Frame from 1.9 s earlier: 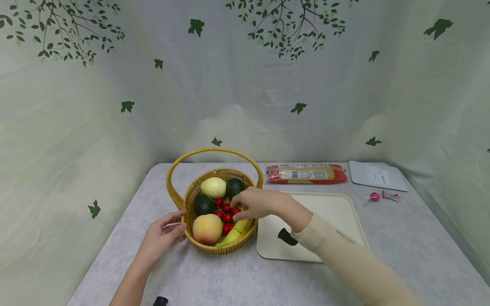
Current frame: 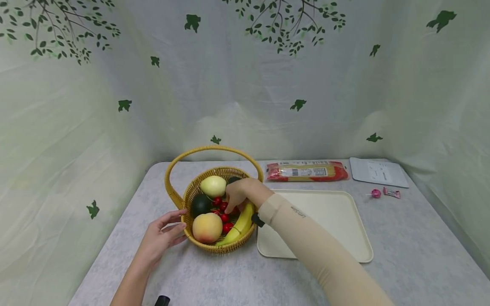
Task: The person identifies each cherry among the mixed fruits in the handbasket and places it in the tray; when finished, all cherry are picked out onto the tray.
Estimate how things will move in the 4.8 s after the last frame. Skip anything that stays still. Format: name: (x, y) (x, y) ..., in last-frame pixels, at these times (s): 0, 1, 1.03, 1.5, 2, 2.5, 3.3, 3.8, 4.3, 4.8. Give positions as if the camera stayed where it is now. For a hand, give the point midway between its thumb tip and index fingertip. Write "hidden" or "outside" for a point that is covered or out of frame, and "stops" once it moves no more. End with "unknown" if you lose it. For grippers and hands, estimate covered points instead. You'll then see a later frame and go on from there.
red cherry: hidden hidden hidden (233, 209) (252, 207) (272, 203) (271, 198) (268, 200) stops
right hand: (224, 212) (224, 217) (224, 217) (226, 212) (243, 209) (264, 205) (264, 200) stops

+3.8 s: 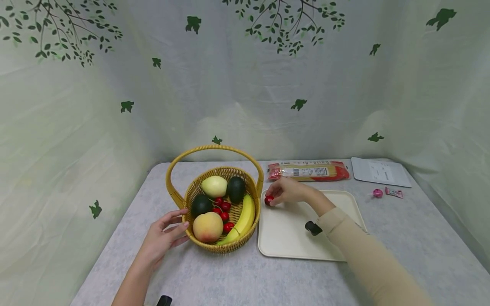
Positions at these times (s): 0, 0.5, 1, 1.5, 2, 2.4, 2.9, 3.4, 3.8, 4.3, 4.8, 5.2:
right hand: (262, 201) (261, 201) (261, 200) (263, 198) (267, 190) (260, 191) (248, 197) (229, 204) (215, 205) (209, 204) (214, 205) (215, 208)

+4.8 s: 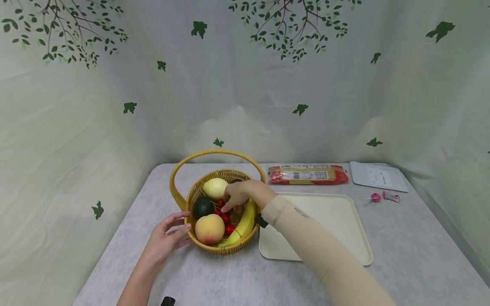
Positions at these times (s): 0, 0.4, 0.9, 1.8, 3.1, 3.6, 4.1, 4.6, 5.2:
red cherry: hidden hidden hidden hidden (228, 207) (231, 204) (235, 205) (249, 204) (265, 202)
right hand: (217, 207) (217, 210) (217, 210) (215, 212) (220, 210) (223, 208) (225, 210) (239, 209) (252, 207)

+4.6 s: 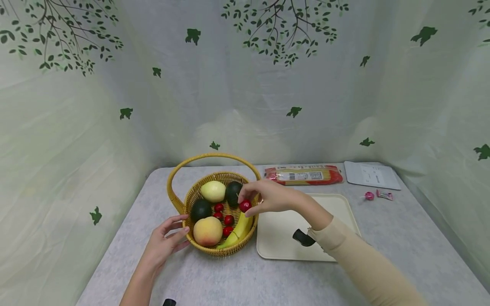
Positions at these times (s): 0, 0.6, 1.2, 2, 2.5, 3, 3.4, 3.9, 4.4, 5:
red cherry: (245, 206) (261, 203) (278, 201) stops
right hand: (235, 210) (248, 208) (268, 203) (269, 203) (269, 204) (270, 205) (271, 203) (272, 190) (259, 202) (233, 214)

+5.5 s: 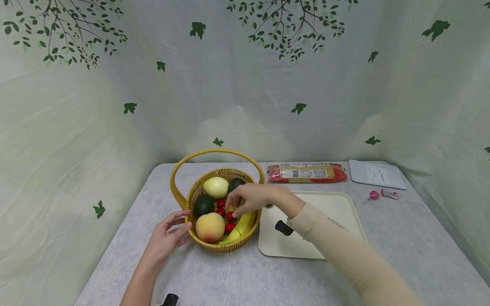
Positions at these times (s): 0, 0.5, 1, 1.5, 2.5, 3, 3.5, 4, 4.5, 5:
red cherry: (230, 216) hidden hidden hidden hidden (228, 211) (229, 208) (239, 203) (252, 201) (270, 198)
right hand: (223, 213) (216, 216) (217, 218) (218, 221) (220, 221) (220, 215) (222, 210) (230, 205) (244, 203) (262, 201)

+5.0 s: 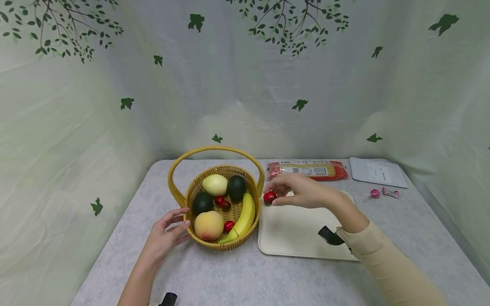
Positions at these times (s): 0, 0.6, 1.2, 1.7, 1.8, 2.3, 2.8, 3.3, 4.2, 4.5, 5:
red cherry: (269, 197) (291, 196) (296, 198) (294, 199) (294, 199) (296, 199) (296, 199) (295, 198) (295, 200) (295, 200) hidden
right hand: (262, 200) (282, 198) (287, 199) (285, 199) (286, 199) (288, 199) (287, 198) (287, 198) (288, 193) (283, 193) (264, 210)

